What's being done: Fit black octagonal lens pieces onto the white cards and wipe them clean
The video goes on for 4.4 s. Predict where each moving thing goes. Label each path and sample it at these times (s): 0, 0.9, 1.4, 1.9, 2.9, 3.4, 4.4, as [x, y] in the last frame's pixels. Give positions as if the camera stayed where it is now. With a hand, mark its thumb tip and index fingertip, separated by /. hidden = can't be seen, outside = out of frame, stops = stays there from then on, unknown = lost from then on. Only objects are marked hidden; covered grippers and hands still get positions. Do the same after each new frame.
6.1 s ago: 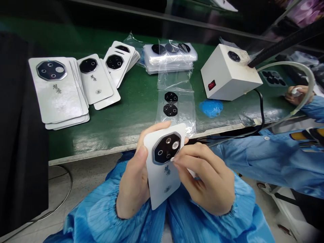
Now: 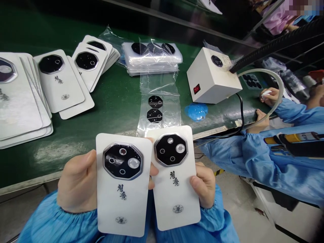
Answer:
white card with octagonal camera lens: [123, 185] [124, 190] [133, 187] [142, 188] [132, 196] [129, 194] [126, 197]
white card with octagonal camera lens: [175, 178] [181, 124] [176, 121] [170, 125] stops
small white wiping cloth: hidden hidden hidden [181, 166] [152, 176] [154, 179] [152, 190]
left hand: [100, 151]/[150, 141] [115, 146]/[147, 146] [121, 144]/[153, 146] [129, 147]/[153, 138] [128, 162]/[153, 146] [129, 166]/[151, 147] [117, 165]/[145, 151]
right hand: [191, 176]/[183, 191] [188, 119]/[195, 132] [182, 123]/[189, 131] [183, 160]/[168, 156] [150, 171]/[142, 176] [147, 170]/[144, 175] [144, 184]/[137, 188]

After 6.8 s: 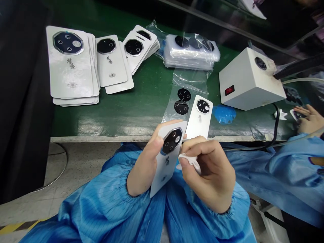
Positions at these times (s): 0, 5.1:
small white wiping cloth: [190, 162] [183, 164]
left hand: [163, 132]/[180, 125] [163, 142]/[183, 127]
right hand: [181, 159]/[187, 157] [181, 152]/[177, 157]

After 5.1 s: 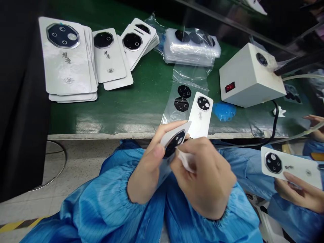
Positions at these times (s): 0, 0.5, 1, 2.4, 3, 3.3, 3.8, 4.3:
white card with octagonal camera lens: [170, 154] [179, 177] [179, 167] [183, 180] [216, 171] [268, 182] [284, 187] [277, 189]
small white wiping cloth: [185, 160] [233, 175] [211, 173] [254, 187] [286, 223] outside outside outside
left hand: [165, 137]/[185, 123] [154, 129]/[204, 125] [162, 133]/[202, 119] [158, 130]/[209, 126] [229, 142]/[235, 143] [299, 157]/[298, 166] [323, 167]/[323, 178] [315, 166]/[318, 177]
right hand: [183, 148]/[179, 153] [216, 168]/[223, 168] [200, 162]/[200, 165] [232, 167]/[241, 180] [276, 209]/[282, 214] [317, 232]/[312, 233] outside outside

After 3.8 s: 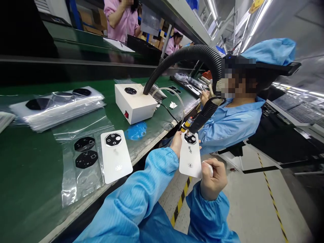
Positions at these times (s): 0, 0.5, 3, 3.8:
small white wiping cloth: [209, 169] [204, 177] [98, 227] hidden
right hand: [203, 163]/[204, 165] [198, 171]/[200, 172] [104, 221]/[79, 234] unknown

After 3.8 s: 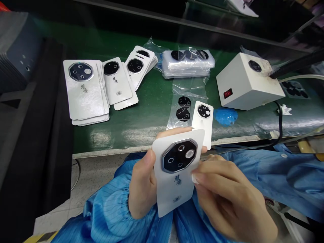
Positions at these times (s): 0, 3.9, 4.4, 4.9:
white card with octagonal camera lens: [178, 173] [173, 154] [172, 165] [171, 176]
left hand: [154, 143]/[191, 129] [164, 176]/[185, 134] unknown

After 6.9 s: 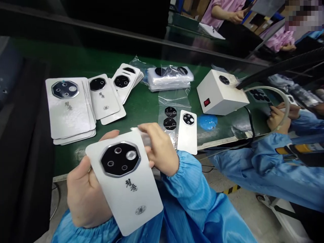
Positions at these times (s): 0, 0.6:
white card with octagonal camera lens: [128, 181] [158, 186]
small white wiping cloth: [143, 136] [119, 132]
left hand: [97, 145]/[115, 128] [143, 148]/[164, 143]
right hand: [143, 136]/[140, 130] [168, 129]/[172, 118]

